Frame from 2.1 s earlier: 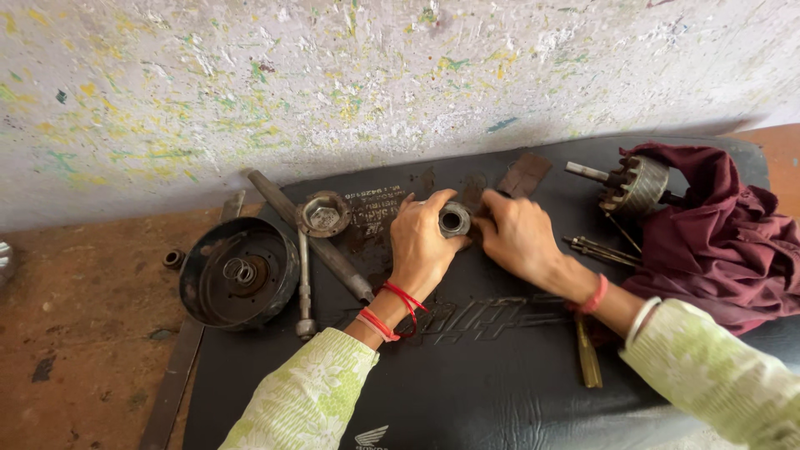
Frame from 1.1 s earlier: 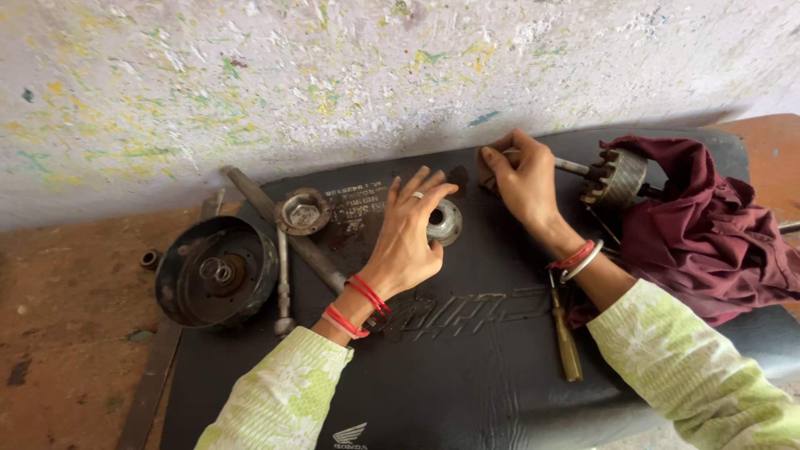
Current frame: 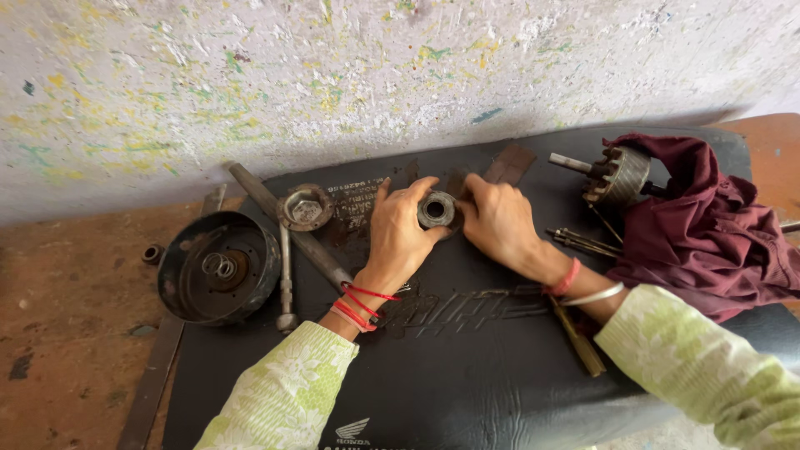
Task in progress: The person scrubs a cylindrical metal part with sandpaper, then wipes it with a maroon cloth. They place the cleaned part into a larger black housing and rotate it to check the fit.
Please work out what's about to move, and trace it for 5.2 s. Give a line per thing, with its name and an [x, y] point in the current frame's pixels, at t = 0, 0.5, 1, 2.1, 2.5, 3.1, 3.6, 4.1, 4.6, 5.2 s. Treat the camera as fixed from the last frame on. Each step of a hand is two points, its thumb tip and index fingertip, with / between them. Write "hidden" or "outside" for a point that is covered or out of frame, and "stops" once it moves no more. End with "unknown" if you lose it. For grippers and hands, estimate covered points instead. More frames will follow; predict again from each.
folded brown sandpaper piece: [459, 186] [457, 180] [452, 175] [462, 190] [462, 184] [463, 190] [481, 166] [460, 182] [456, 180] [452, 173]
left hand: [448, 229]/[435, 179] [448, 230]/[436, 182] [448, 229]/[436, 181] [451, 228]/[435, 180] [452, 226]/[435, 180] [452, 230]/[436, 184] [434, 220]/[437, 177] [448, 224]/[438, 200] [446, 225]/[433, 210] [443, 223]/[431, 209]
right hand: [461, 201]/[467, 194] [454, 186]/[465, 184] [446, 177]/[459, 174] [464, 206]/[473, 200] [462, 207]/[466, 197] [466, 211]/[470, 200] [479, 158]/[484, 158] [461, 198]/[467, 190] [465, 199]/[468, 194] [449, 180]/[457, 177]

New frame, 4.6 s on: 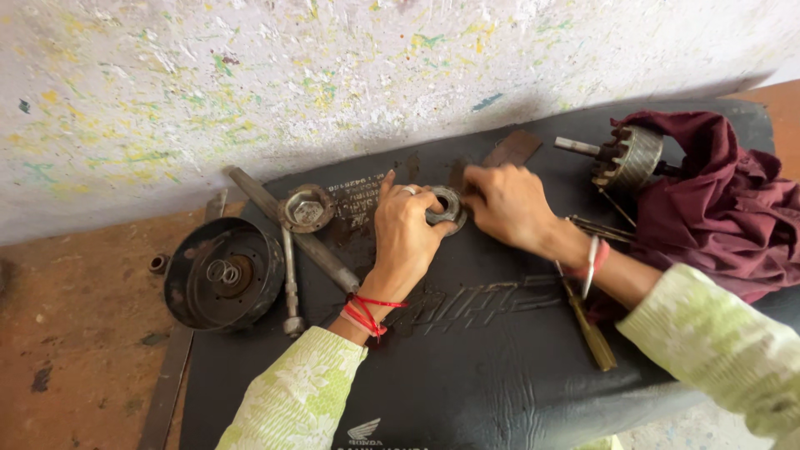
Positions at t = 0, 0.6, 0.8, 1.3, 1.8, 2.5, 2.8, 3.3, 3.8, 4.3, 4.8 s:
round flanged metal bearing cup: [444, 207] [442, 207] [443, 208] [444, 211] [447, 212] [447, 213] [452, 186] [431, 191] [437, 189] [437, 174] [451, 193]
folded brown sandpaper piece: [460, 179] [456, 172] [472, 185] [460, 176] [469, 186] [496, 181] [513, 164] [513, 157] [443, 196] [491, 173] [495, 163]
left hand: [453, 225]/[438, 212] [450, 224]/[436, 211] [451, 226]/[437, 212] [452, 226]/[439, 213] [453, 232]/[438, 218] [454, 228]/[442, 206] [450, 198]/[430, 171] [403, 172]/[441, 182] [427, 156]/[444, 164] [424, 138]/[461, 145] [426, 157]/[461, 161]
right hand: [471, 198]/[474, 192] [453, 179]/[461, 175] [463, 197]/[467, 187] [461, 188]/[466, 184] [467, 194]/[459, 188] [490, 176]/[486, 168] [518, 148]/[520, 120] [510, 152]/[516, 128] [475, 218]/[454, 203] [482, 175]/[490, 165] [494, 166]/[502, 147]

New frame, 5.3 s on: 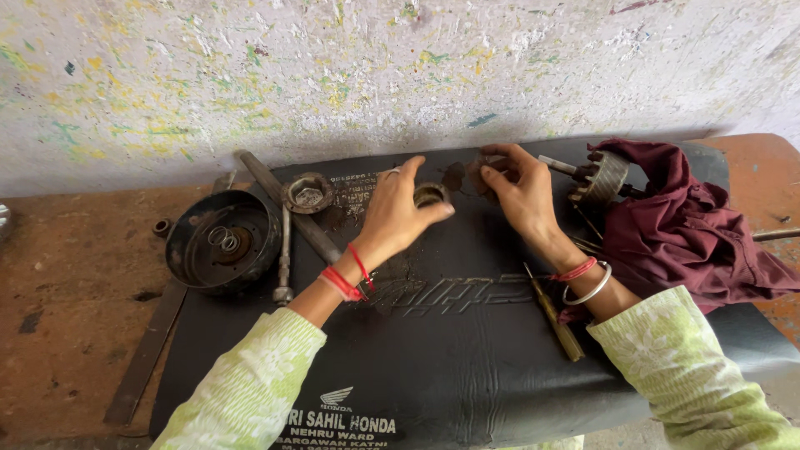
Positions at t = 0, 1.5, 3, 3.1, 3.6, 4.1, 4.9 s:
round flanged metal bearing cup: [430, 198] [444, 196] [411, 183] [413, 184] [417, 189] [413, 163] [424, 179]
folded brown sandpaper piece: [482, 175] [460, 188] [480, 190] [475, 191] [468, 151] [423, 162] [430, 188]
left hand: [444, 211]/[418, 162] [460, 223]/[435, 163] [427, 194]/[410, 160] [426, 196]/[411, 162] [400, 172]/[414, 155] [403, 128]/[434, 132] [421, 160]/[442, 164]
right hand: [483, 169]/[484, 150] [453, 196]/[460, 187] [465, 211]/[486, 183] [465, 206]/[474, 175] [471, 157]/[472, 143] [446, 192]/[420, 172] [446, 221]/[423, 203]

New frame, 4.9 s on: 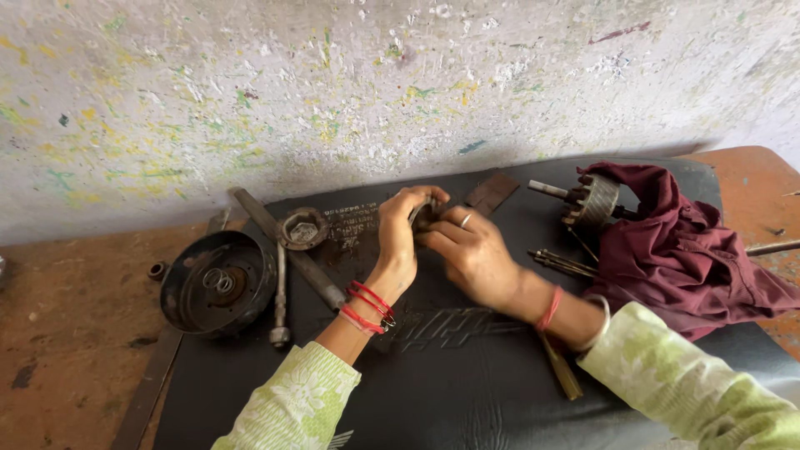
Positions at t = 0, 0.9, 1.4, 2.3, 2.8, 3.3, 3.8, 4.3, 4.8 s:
round flanged metal bearing cup: [422, 214] [405, 205] [410, 206] [406, 210] [416, 218] [430, 227] [436, 243] [436, 232] [435, 221]
folded brown sandpaper piece: [429, 222] [488, 178] [416, 208] [478, 245] [471, 272] stops
maroon cloth: [675, 256] [675, 256] [675, 256] [675, 256] [675, 256] [675, 217] [588, 246] [587, 252] [604, 247]
left hand: [418, 196]/[439, 199] [382, 175]/[411, 168] [391, 175]/[425, 171] [389, 175]/[429, 171] [389, 179]/[436, 181] [413, 187]/[455, 187] [433, 199]/[464, 190] [454, 199]/[472, 192] [409, 179]/[459, 178]
right hand: [446, 255]/[422, 239] [501, 169]/[494, 166] [418, 214]/[416, 197] [474, 252]/[470, 239] [646, 187]/[673, 166] [757, 146]/[743, 138] [431, 279]/[435, 223] [459, 274]/[453, 252] [524, 209]/[510, 195]

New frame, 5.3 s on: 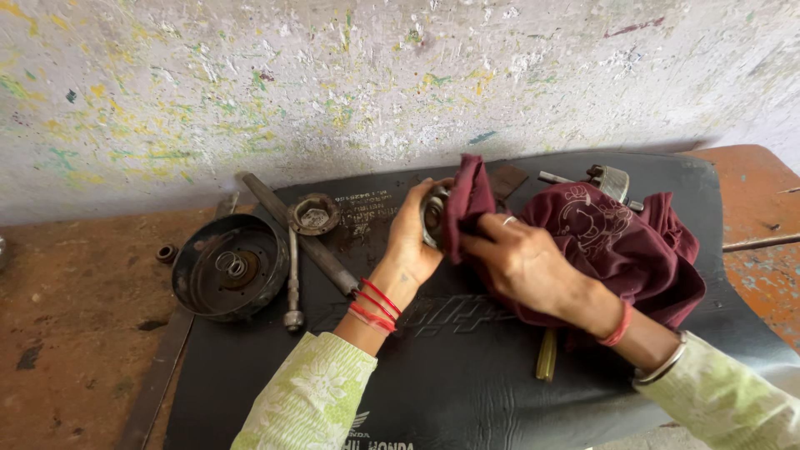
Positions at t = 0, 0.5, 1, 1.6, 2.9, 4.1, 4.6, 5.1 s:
round flanged metal bearing cup: [435, 217] [434, 215] [434, 212] [432, 207] [448, 217] [461, 210] [440, 197] [454, 206]
left hand: [427, 178]/[457, 181] [425, 180]/[454, 180] [433, 174]/[459, 180] [412, 175]/[443, 177] [446, 183]/[450, 186] [444, 180]/[466, 200] [416, 180]/[464, 183] [472, 206]/[508, 203]
right hand: [486, 255]/[465, 238] [439, 261]/[435, 209] [446, 246]/[444, 220] [462, 236]/[470, 218] [455, 246]/[457, 219] [484, 211]/[476, 196] [488, 227]/[475, 200] [486, 219]/[488, 196]

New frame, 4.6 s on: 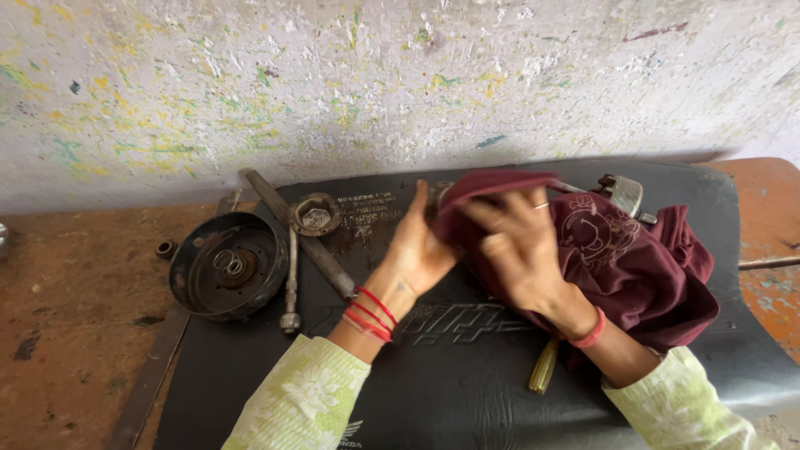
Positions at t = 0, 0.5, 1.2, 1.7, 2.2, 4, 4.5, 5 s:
round flanged metal bearing cup: [444, 198] [458, 207] [480, 220] [450, 204] [467, 231] [455, 207] [465, 185] [507, 179]
maroon cloth: [606, 262] [599, 262] [623, 262] [613, 257] [614, 259] [643, 253] stops
left hand: [420, 179]/[470, 183] [478, 207]/[514, 205] [454, 190]/[499, 195] [421, 181]/[469, 178] [468, 241]/[465, 178] [406, 168]/[472, 176] [410, 164]/[417, 161] [350, 227]/[321, 176]
right hand: [494, 230]/[480, 202] [492, 221]/[494, 198] [563, 146]/[557, 161] [473, 231]/[473, 210] [483, 216]/[485, 202] [640, 173]/[655, 133] [472, 204]/[453, 168] [546, 144]/[475, 163]

